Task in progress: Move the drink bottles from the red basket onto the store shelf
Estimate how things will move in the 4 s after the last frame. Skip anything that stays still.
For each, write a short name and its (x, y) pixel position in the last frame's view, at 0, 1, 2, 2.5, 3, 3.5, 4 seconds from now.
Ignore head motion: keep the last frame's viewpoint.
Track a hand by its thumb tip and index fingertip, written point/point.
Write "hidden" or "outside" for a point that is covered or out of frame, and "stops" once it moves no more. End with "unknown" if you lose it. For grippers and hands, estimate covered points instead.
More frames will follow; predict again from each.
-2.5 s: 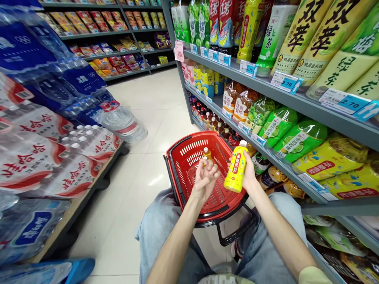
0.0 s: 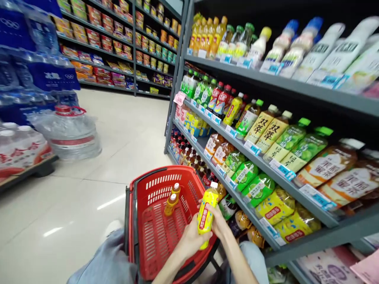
yellow drink bottle with white cap: (207, 213) (184, 173) (238, 115) (240, 116) stops
left hand: (210, 235)/(208, 218) (178, 197)/(170, 182) (163, 184)/(168, 187) (169, 185)/(172, 187) (170, 185)/(172, 187) (167, 184)/(168, 185) (158, 184)/(158, 184)
right hand: (206, 205)/(204, 202) (191, 174)/(200, 150) (234, 112)/(247, 98) (234, 106)/(245, 102) (237, 108)/(247, 100) (244, 100)/(255, 94) (250, 104)/(258, 105)

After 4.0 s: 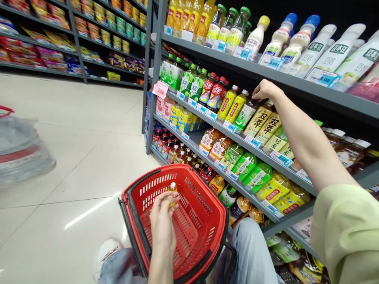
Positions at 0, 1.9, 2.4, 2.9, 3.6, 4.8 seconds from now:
yellow drink bottle with white cap: (169, 207) (169, 207) (169, 207) (170, 216) (209, 220) (236, 218)
left hand: (173, 195)/(171, 194) (184, 205)/(185, 198) (169, 209)/(175, 195) (184, 214)/(186, 208) (230, 208)/(229, 203) (250, 216)/(248, 220)
right hand: (250, 97)/(256, 98) outside/(191, 280) unknown

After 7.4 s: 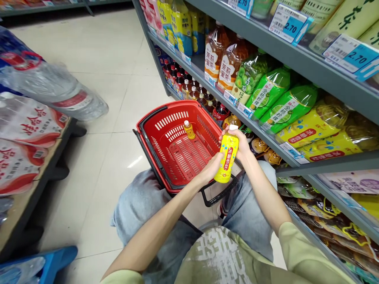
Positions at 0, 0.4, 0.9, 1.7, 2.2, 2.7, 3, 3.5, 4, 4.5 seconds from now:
left hand: (225, 151)/(229, 158) (229, 157)/(229, 159) (228, 163)/(229, 159) (230, 160)/(224, 158) (236, 157)/(234, 159) (234, 155)/(231, 160) (234, 155)/(231, 160) (232, 152)/(233, 158) stops

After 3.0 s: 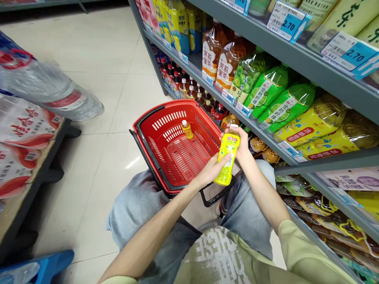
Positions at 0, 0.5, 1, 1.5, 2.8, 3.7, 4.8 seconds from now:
right hand: (232, 128)/(231, 126) (231, 127)/(230, 127) (230, 128)/(229, 128) (231, 128)/(230, 127) (228, 126)/(226, 125) (232, 121)/(225, 125) (227, 125)/(218, 125)

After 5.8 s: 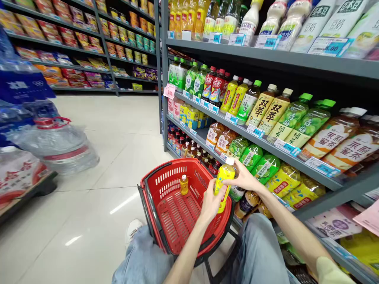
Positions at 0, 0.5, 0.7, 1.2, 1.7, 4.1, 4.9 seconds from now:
yellow drink bottle with white cap: (223, 185) (217, 131) (222, 92) (226, 95) (230, 100) stops
left hand: (226, 185)/(222, 181) (206, 183)/(203, 176) (211, 189)/(210, 184) (209, 190)/(208, 186) (210, 194)/(213, 188) unknown
right hand: (224, 183)/(225, 161) (222, 133)/(232, 103) (228, 88)/(244, 62) (224, 92)/(238, 75) (229, 88)/(241, 79) (239, 72)/(240, 76) (234, 82)/(235, 84)

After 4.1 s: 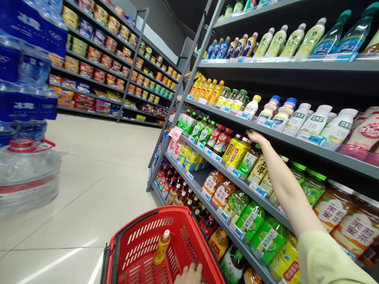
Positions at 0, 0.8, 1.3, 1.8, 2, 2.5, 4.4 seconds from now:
yellow drink bottle with white cap: (162, 248) (162, 248) (162, 248) (165, 250) (165, 257) outside outside
right hand: (245, 134)/(245, 136) (241, 141)/(241, 142) (183, 241)/(180, 240) (171, 244)/(172, 234) (166, 256)/(169, 248) (181, 271)/(184, 275) (228, 248)/(222, 257)

